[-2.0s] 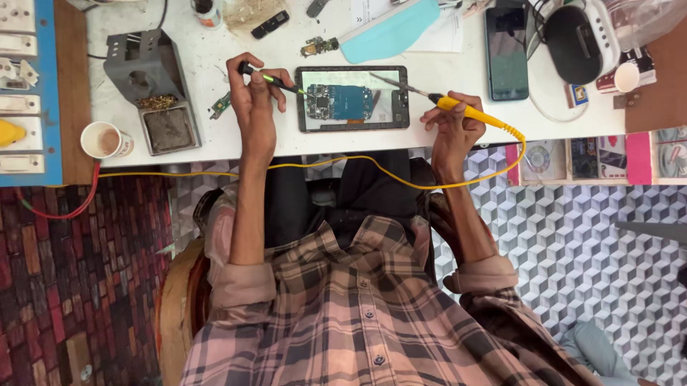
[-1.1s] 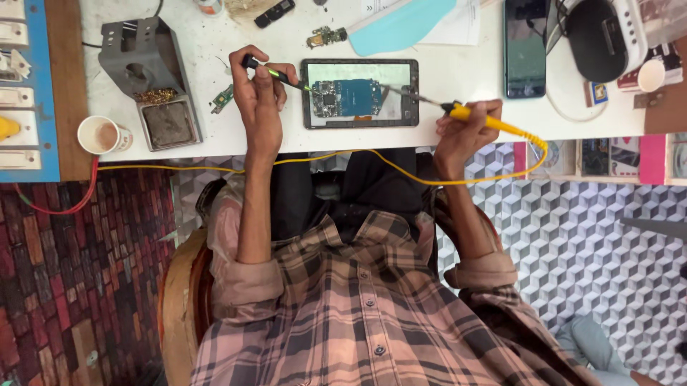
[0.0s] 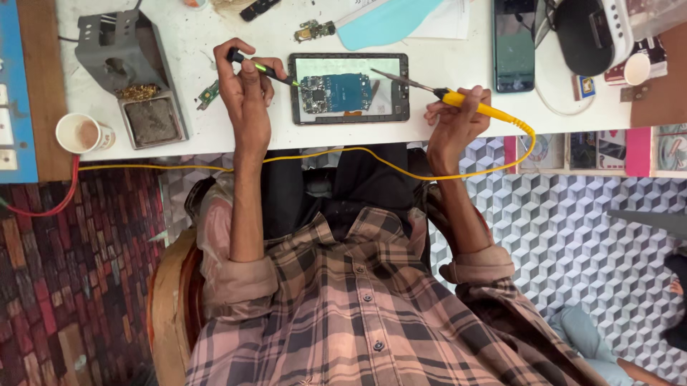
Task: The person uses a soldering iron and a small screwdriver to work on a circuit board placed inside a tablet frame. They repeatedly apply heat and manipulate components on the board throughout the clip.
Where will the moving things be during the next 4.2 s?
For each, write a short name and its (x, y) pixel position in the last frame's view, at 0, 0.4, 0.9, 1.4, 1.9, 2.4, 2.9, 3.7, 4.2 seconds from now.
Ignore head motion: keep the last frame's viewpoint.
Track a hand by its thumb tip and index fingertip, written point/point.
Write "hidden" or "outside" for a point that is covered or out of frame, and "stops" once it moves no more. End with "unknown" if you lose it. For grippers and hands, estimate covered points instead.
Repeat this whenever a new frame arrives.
yellow soldering iron: (455, 100) (452, 99) (447, 98) (441, 100) (418, 78) (412, 61) (409, 48) (420, 48) (422, 53)
right hand: (481, 90)/(462, 95) (477, 88)/(458, 95) (472, 87)/(454, 92) (463, 89)/(452, 96) (430, 54)/(431, 80) (405, 33)/(426, 71) (417, 22)/(427, 58) (424, 19)/(427, 56) (425, 25)/(435, 66)

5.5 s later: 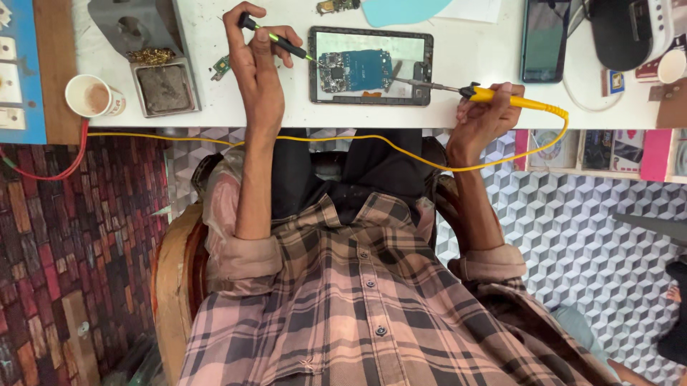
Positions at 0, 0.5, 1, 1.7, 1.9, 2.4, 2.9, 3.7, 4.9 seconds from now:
black and green screwdriver: (277, 40) (282, 40) (287, 41) (289, 35) (290, 32) (291, 38) (285, 39) stops
left hand: (259, 35)/(266, 15) (265, 39)/(270, 17) (280, 37)/(275, 23) (283, 34)/(282, 16) (287, 35)/(282, 7) (286, 38)/(284, 23) (279, 40)/(272, 15) (278, 45)/(269, 18) (281, 40)/(267, 15)
right hand: (513, 88)/(495, 92) (504, 88)/(490, 93) (496, 83)/(486, 93) (506, 88)/(491, 92) (507, 92)/(491, 95) (505, 90)/(490, 95) (507, 90)/(490, 96) (501, 75)/(492, 89) (516, 85)/(496, 96)

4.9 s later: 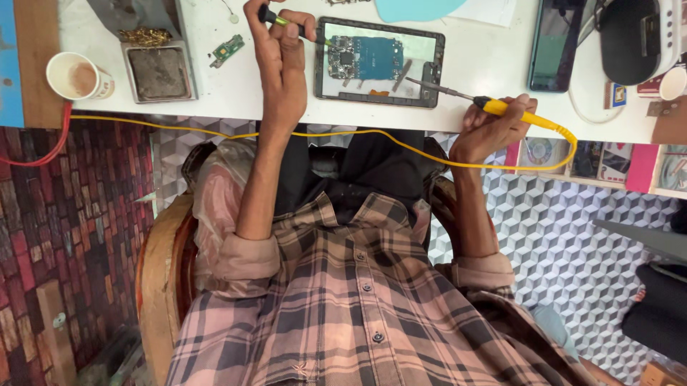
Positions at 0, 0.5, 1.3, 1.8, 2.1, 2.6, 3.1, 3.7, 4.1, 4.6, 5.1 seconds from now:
yellow soldering iron: (496, 107) (488, 109) (478, 88) (474, 91) (504, 108) (492, 108) stops
black and green screwdriver: (295, 29) (296, 29) (311, 38) (316, 42) (319, 44) (312, 38) (309, 39) (310, 37) (310, 39) (316, 41) hidden
left hand: (292, 30)/(279, 1) (291, 30)/outside (294, 31)/(299, 24) (295, 40)/(295, 36) (294, 39)/(304, 39) (295, 37)/(286, 8) (291, 31)/(298, 27) (290, 30)/(295, 12) (290, 31)/(298, 29) (288, 37)/(302, 36) (289, 40)/(290, 39)
right hand: (530, 100)/(507, 109) (520, 101)/(502, 107) (505, 59)/(503, 90) (497, 62)/(493, 97) (540, 99)/(517, 109) (523, 99)/(502, 109) (522, 98)/(501, 106) stops

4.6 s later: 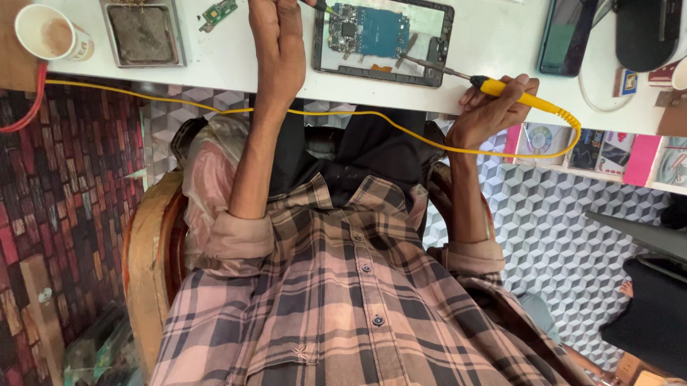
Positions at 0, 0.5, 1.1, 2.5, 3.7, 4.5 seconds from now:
yellow soldering iron: (494, 88) (495, 87) (492, 81) (509, 67) (496, 95) (490, 91)
left hand: outside (287, 5)/(287, 4) (290, 17)/(291, 16) outside outside outside
right hand: (527, 77)/(504, 87) (528, 80)/(504, 84) (523, 63)/(506, 81) (535, 72)/(509, 60) (523, 92)/(501, 93) (520, 86)/(496, 92)

